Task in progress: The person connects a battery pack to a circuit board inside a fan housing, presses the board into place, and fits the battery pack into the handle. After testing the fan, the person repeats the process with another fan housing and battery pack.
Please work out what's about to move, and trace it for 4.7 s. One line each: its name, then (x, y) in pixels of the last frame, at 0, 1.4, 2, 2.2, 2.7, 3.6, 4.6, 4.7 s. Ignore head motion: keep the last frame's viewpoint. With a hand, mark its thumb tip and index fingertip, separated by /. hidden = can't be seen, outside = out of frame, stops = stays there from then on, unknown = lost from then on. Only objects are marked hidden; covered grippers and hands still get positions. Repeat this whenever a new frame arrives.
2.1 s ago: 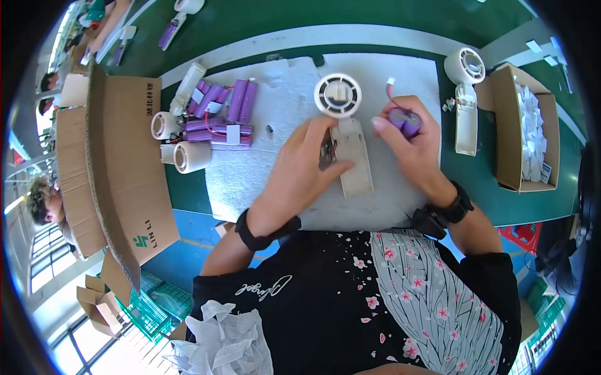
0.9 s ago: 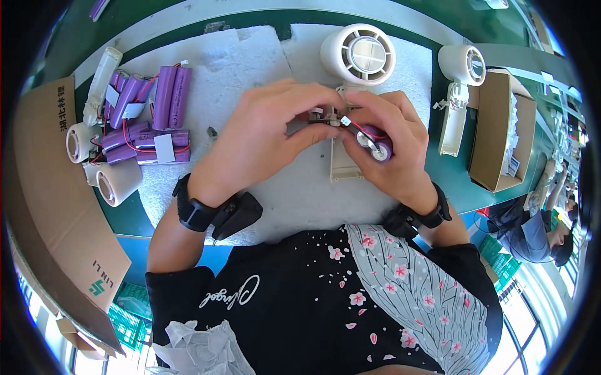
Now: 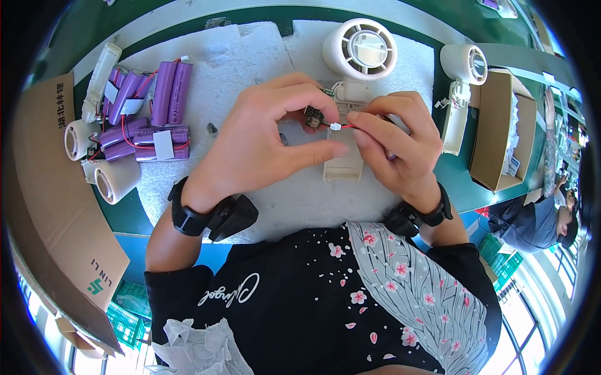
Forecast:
purple battery pack: (387, 126) (389, 144) (387, 143) (384, 146) (383, 144) (390, 144) (387, 135) (387, 136)
small green circuit board: (314, 117) (311, 117) (317, 109) (320, 109) (327, 106) (343, 111) (353, 109) (353, 110)
left hand: (325, 139)/(332, 121) (331, 122)/(330, 109) (315, 134)/(335, 100) (312, 133)/(332, 99) (308, 132)/(326, 106) (318, 129)/(349, 99) (320, 119)/(340, 102) (321, 120)/(340, 102)
right hand: (355, 133)/(355, 115) (354, 128)/(351, 113) (349, 139)/(345, 125) (347, 139)/(343, 125) (349, 139)/(345, 127) (354, 136)/(356, 118) (350, 122)/(360, 93) (350, 122)/(359, 93)

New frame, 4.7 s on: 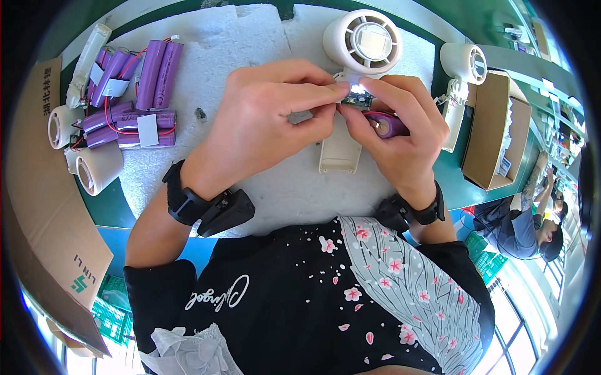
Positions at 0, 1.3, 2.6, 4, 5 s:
white handheld fan housing: (351, 84) (350, 87) (330, 72) (322, 62) (330, 60)
purple battery pack: (388, 126) (391, 135) (374, 116) (362, 98) (377, 101)
small green circuit board: (355, 97) (350, 104) (329, 85) (319, 71) (329, 72)
left hand: (320, 105)/(343, 88) (327, 121)/(349, 90) (305, 99)/(341, 74) (306, 82)/(328, 59) (312, 82)/(343, 58)
right hand: (350, 109)/(363, 80) (356, 115)/(364, 96) (373, 131)/(383, 116) (378, 109)/(384, 109) (388, 108)/(392, 76)

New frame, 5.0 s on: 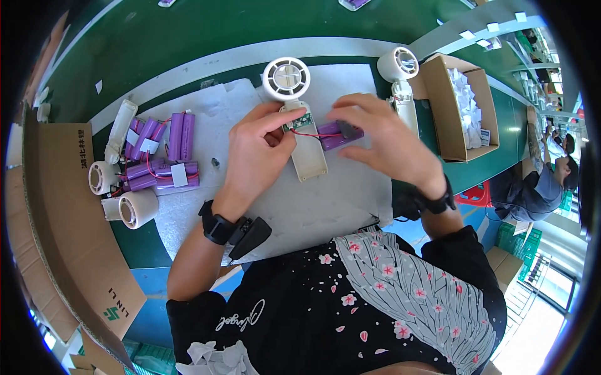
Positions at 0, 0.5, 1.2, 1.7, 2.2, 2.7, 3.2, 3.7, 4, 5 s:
white handheld fan housing: (296, 112) (266, 96) (255, 106) (250, 106) (247, 107) (243, 116) (247, 119) (243, 125) stops
purple battery pack: (340, 133) (332, 147) (320, 157) (294, 156) (297, 154) (296, 155) (295, 156) (291, 155) stops
small green circuit board: (297, 122) (298, 122) (305, 124) (309, 123) (308, 123) (306, 123) stops
left hand: (287, 133)/(304, 108) (286, 136)/(302, 108) (298, 136)/(313, 110) (293, 136)/(309, 113) (293, 134)/(310, 113) (294, 134)/(309, 111) (295, 135)/(308, 110) (302, 149)/(314, 109) (306, 155)/(315, 108) (308, 150)/(314, 110)
right hand: (352, 136)/(344, 109) (351, 167)/(322, 128) (357, 199)/(323, 134) (322, 188)/(307, 143) (324, 184)/(318, 158) (326, 181)/(320, 159) (325, 178)/(324, 162) (328, 178)/(334, 158) (328, 178)/(338, 157) (323, 177)/(316, 128)

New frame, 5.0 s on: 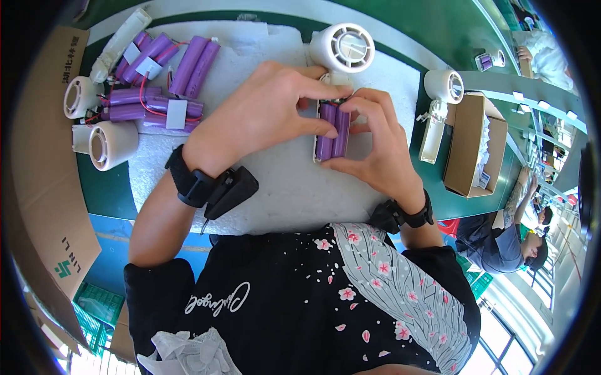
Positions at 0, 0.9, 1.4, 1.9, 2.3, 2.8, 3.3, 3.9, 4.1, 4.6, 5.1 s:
white handheld fan housing: (336, 87) (349, 111) (365, 65) outside outside outside outside hidden hidden hidden hidden
purple battery pack: (332, 132) (339, 150) (347, 104) outside outside outside outside hidden hidden hidden hidden
small green circuit board: (334, 99) (336, 112) hidden hidden hidden hidden hidden hidden hidden hidden hidden
white handheld fan housing: (438, 112) (438, 112) (438, 112) (438, 112) (442, 108) (360, 96) (371, 98) stops
purple battery pack: (193, 67) (193, 67) (193, 67) (193, 67) (225, 67) (279, 70) (364, 127) (369, 154) (409, 134) (374, 139) (370, 141)
small green circuit board: (423, 118) (423, 118) (423, 118) (423, 118) (425, 116) (335, 108) (337, 109) (342, 110) (342, 110) (335, 120) (340, 126)
left hand: (327, 132)/(349, 94) (329, 140)/(351, 100) (319, 99)/(334, 61) (225, 64)/(240, 30) (218, 54)/(245, 23) (285, 57)/(288, 30) (346, 139)/(362, 99) (343, 190)/(363, 147) (337, 158)/(359, 122) (329, 133)/(338, 107) (328, 141)/(351, 117)
right hand: (328, 163)/(343, 112) (343, 144)/(345, 124) (343, 117)/(350, 72) (429, 120)/(452, 99) (428, 124)/(446, 108) (358, 133)/(370, 100) (372, 160)/(366, 99) (398, 147)/(375, 118) (424, 123)/(386, 113) (343, 130)/(350, 113) (345, 132)/(350, 120)

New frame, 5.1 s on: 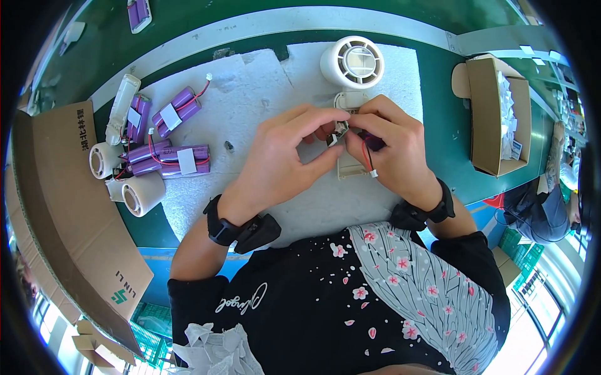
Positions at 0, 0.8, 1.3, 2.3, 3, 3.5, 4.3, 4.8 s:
white handheld fan housing: (353, 102) (353, 102) (345, 113) stops
purple battery pack: (373, 140) (369, 151) (372, 150) (381, 146) (376, 146) (373, 147) (373, 147) (367, 150)
small green circuit board: (337, 132) (326, 124) (322, 134) (316, 121) (314, 126) (320, 116) (329, 118) (334, 119)
left hand: (331, 148)/(347, 120) (321, 144)/(337, 130) (338, 155)/(340, 135) (330, 139)/(333, 129) (322, 140)/(331, 118) (316, 141)/(324, 108) (321, 138)/(331, 105) (313, 136)/(336, 103)
right hand: (349, 134)/(349, 121) (345, 147)/(343, 137) (355, 136)/(346, 91) (350, 137)/(343, 128) (345, 139)/(339, 129) (343, 141)/(336, 132) (346, 140)/(338, 131) (346, 138)/(341, 109)

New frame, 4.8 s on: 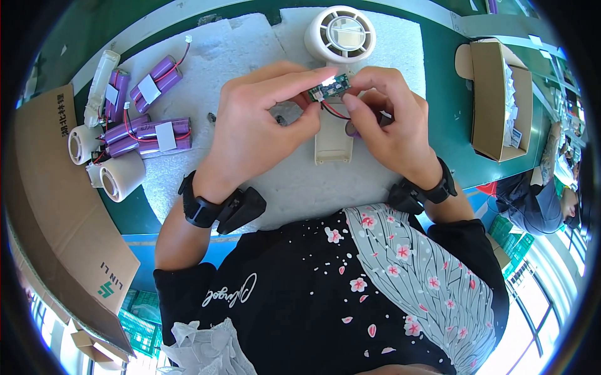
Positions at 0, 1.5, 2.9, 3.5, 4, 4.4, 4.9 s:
white handheld fan housing: (336, 79) (334, 79) (333, 81) (334, 83) (320, 66) stops
purple battery pack: (368, 122) (367, 112) (375, 114) (375, 115) (370, 93) stops
small green circuit board: (330, 88) (339, 86) (335, 91) (339, 97) (321, 80) stops
left hand: (306, 108)/(332, 71) (310, 98)/(324, 83) (323, 108)/(340, 74) (310, 100)/(345, 87) (300, 94)/(332, 68) (305, 98)/(327, 70) (309, 93)/(328, 71)
right hand: (341, 111)/(337, 79) (334, 96)/(335, 66) (345, 98)/(347, 83) (354, 130)/(351, 93) (384, 106)/(382, 85) (381, 110)/(381, 101) (382, 104)/(382, 97)

